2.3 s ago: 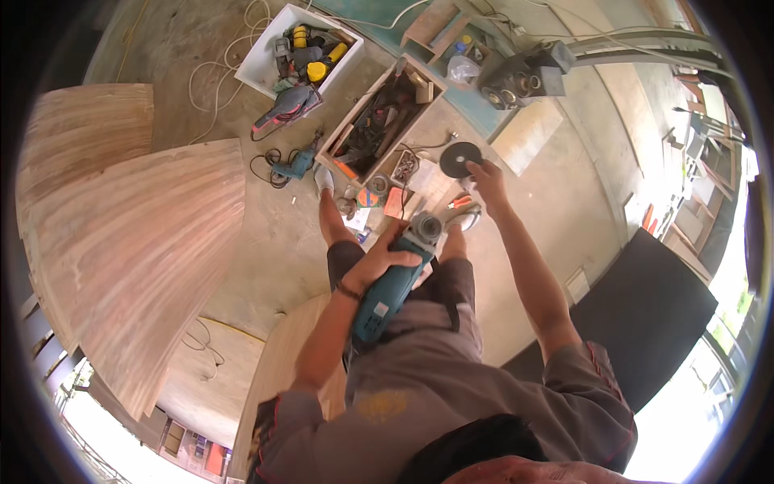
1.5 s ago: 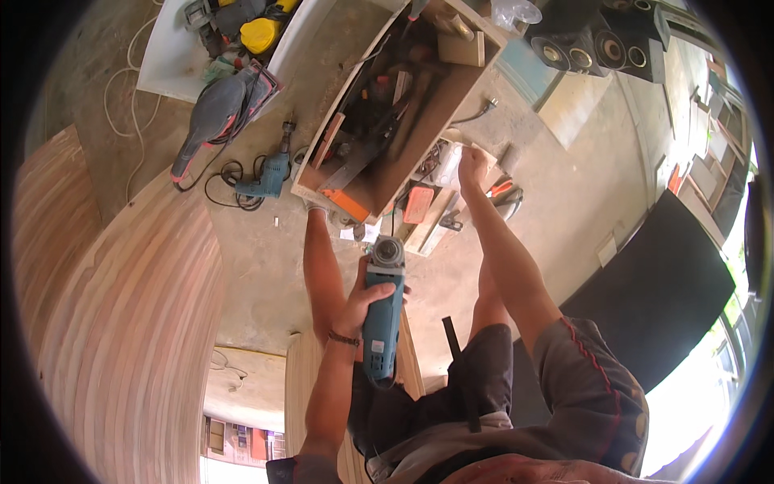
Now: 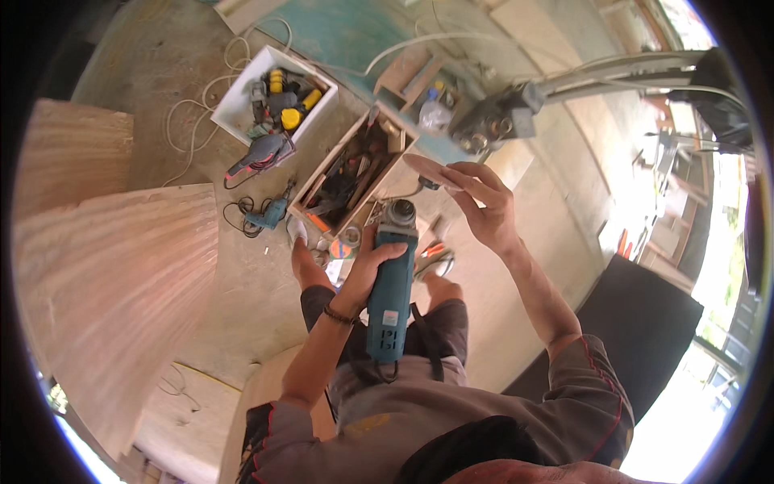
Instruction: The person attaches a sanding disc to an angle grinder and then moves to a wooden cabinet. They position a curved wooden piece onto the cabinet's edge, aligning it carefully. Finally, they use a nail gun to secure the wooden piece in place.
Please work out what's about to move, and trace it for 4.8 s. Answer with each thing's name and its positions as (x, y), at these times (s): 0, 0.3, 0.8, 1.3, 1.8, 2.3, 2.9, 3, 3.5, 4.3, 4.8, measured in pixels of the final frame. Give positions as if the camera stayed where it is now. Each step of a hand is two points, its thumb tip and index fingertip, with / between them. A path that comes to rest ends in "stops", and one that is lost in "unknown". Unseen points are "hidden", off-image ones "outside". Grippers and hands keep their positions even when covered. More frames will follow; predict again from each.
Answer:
teal angle grinder: (391, 284) (483, 316) (535, 333) (530, 321) (517, 342) (517, 351) (508, 360) (509, 360) (507, 353) (500, 345) (498, 344)
round sanding disc with black backing: (432, 172) (540, 174) (665, 238) (679, 263) (643, 282) (642, 293) (628, 289) (636, 291) (628, 312) (612, 269) (611, 264)
left hand: (402, 242)/(393, 225) (512, 273)/(472, 228) (589, 293)/(552, 216) (580, 289)/(542, 211) (563, 314)/(535, 242) (566, 333)/(544, 253) (560, 346)/(547, 273) (563, 345)/(549, 273) (558, 336)/(534, 264) (547, 323)/(521, 258) (548, 322)/(520, 250)
right hand: (451, 192)/(447, 169) (568, 211)/(572, 188) (640, 282)/(678, 275) (642, 316)/(711, 216) (625, 336)/(669, 185) (642, 334)/(663, 206) (648, 314)/(631, 290) (652, 320)/(637, 256) (600, 361)/(656, 226) (694, 281)/(684, 167) (617, 336)/(662, 305)

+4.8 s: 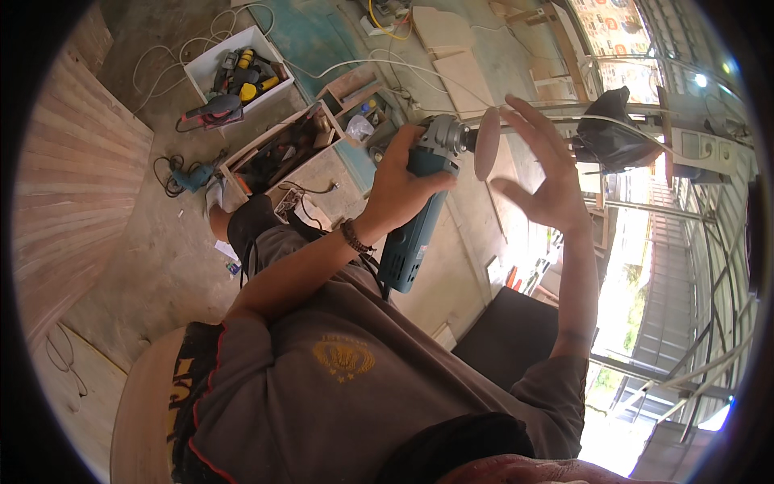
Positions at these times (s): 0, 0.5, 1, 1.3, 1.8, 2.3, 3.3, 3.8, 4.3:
teal angle grinder: (416, 208) (423, 217) (406, 222) (397, 225) (393, 213) (210, 124) (336, 206) (265, 207) (262, 223)
round sanding disc with black backing: (486, 144) (492, 159) (462, 148) (444, 142) (389, 116) (156, 90) (336, 136) (270, 149) (263, 180)
left hand: (451, 181)/(433, 140) (458, 190)/(443, 146) (440, 191)/(418, 154) (426, 193)/(405, 161) (401, 162)/(412, 161) (168, 89)/(203, 59) (342, 175)/(345, 189) (257, 178)/(273, 195) (255, 198)/(266, 220)
right hand: (497, 175)/(504, 113) (470, 189)/(478, 126) (442, 154)/(455, 134) (425, 145)/(435, 131) (473, 154)/(488, 113) (416, 258)/(416, 258) (345, 216)/(343, 213) (301, 259)/(301, 262) (291, 241)/(296, 245)

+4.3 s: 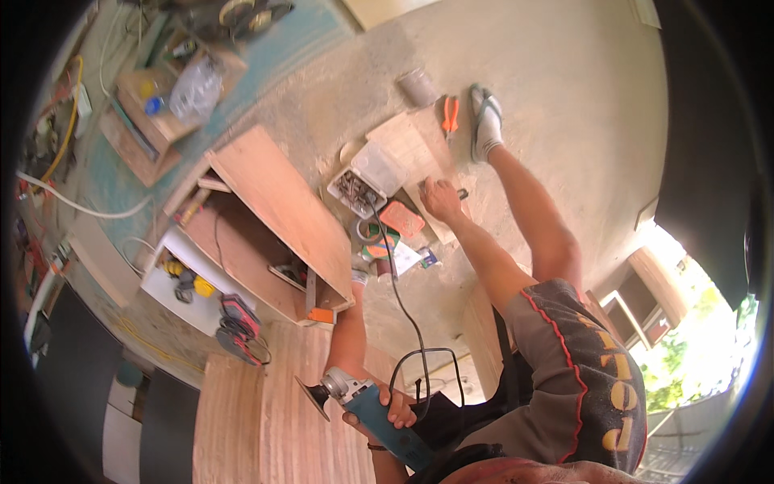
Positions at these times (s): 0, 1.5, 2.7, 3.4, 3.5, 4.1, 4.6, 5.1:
teal angle grinder: (375, 417) hidden (690, 332) (666, 347) (663, 347) (656, 340) (654, 339) (648, 351)
round sanding disc with black backing: (313, 397) hidden (697, 328) (672, 345) (670, 344) (669, 332) (667, 328) (658, 347)
black spring clamp: (460, 195) (622, 266) (647, 316) (623, 345) (620, 346) (633, 339) (647, 344) (645, 296)
flat metal ruler: (427, 194) hidden (645, 326) (622, 352) (619, 353) (637, 345) (649, 352) (651, 310)
right hand: (420, 192)/(428, 184) (630, 267)/(627, 257) (644, 325)/(647, 320) (623, 353)/(622, 352) (621, 352)/(620, 351) (633, 345)/(632, 344) (651, 347)/(648, 342) (646, 301)/(645, 300)

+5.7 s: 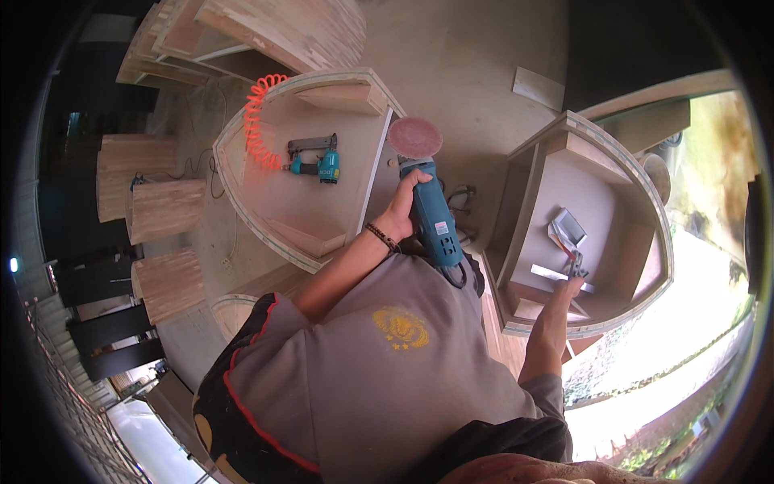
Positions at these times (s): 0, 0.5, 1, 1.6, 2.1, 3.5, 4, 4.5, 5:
teal angle grinder: (432, 212) (392, 187) (338, 200) (327, 204) (331, 204) (343, 201) stops
round sanding disc with black backing: (415, 137) (354, 140) (297, 185) (292, 190) (298, 194) (320, 187) stops
left hand: (427, 174)/(437, 186) (377, 162)/(385, 170) (322, 186)/(331, 186) (314, 191)/(317, 196) (315, 193)/(320, 199) (553, 161)/(546, 150) (556, 162)/(545, 140) (575, 160)/(563, 104) (562, 160)/(547, 135)
right hand: (579, 276)/(575, 273) (591, 274)/(582, 271) (598, 277)/(594, 282) (596, 269)/(595, 270) (591, 250)/(590, 250) (595, 183)/(613, 192) (603, 182)/(611, 191) (591, 178)/(609, 189) (591, 179)/(614, 191)

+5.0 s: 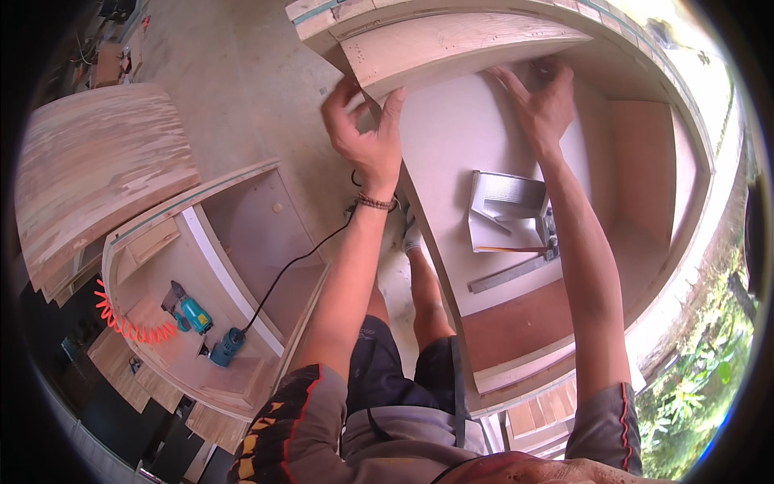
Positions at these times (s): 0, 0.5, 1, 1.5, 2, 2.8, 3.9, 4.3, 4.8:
light wooden panel piece: (457, 51) (456, 52) (457, 53) (454, 53) (458, 52) (458, 48) (444, 47) (436, 47) (424, 50)
left hand: (406, 92)/(342, 76) (396, 93)/(381, 88) (394, 89)/(384, 93) (392, 90)/(385, 95) (393, 94)/(383, 93) (395, 90)/(379, 88) (395, 87)/(378, 83) (417, 90)/(343, 90) (413, 110)/(385, 100)
right hand: (493, 73)/(546, 65) (499, 73)/(545, 63) (498, 74)/(545, 62) (500, 73)/(546, 62) (502, 74)/(549, 63) (507, 70)/(552, 63) (503, 50)/outside (508, 53)/outside (510, 46)/outside

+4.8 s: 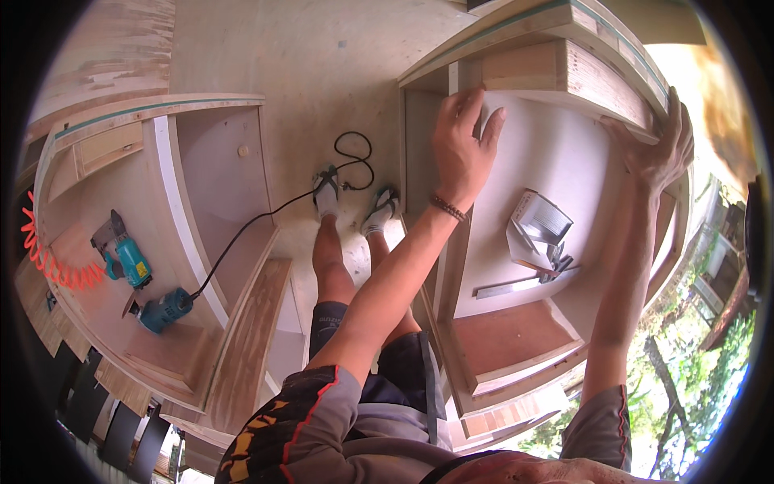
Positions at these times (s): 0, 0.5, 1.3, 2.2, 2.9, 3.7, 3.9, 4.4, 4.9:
light wooden panel piece: (562, 79) (574, 87) (573, 86) (572, 80) (593, 94) (600, 103) stops
left hand: (506, 114)/(482, 90) (494, 122)/(452, 73) (541, 100)/(524, 0) (525, 81)/outside (582, 94)/(635, 43) (579, 93)/(635, 45) (576, 90)/(636, 44) (576, 88)/(637, 45) (580, 92)/(643, 50)
right hand: (607, 111)/(669, 87) (609, 113)/(672, 93) (601, 113)/(669, 85) (597, 97)/(664, 82) (604, 99)/(669, 89) (641, 129)/(626, 124) (651, 121)/(624, 124) (642, 117)/(599, 117) (644, 117)/(605, 118)

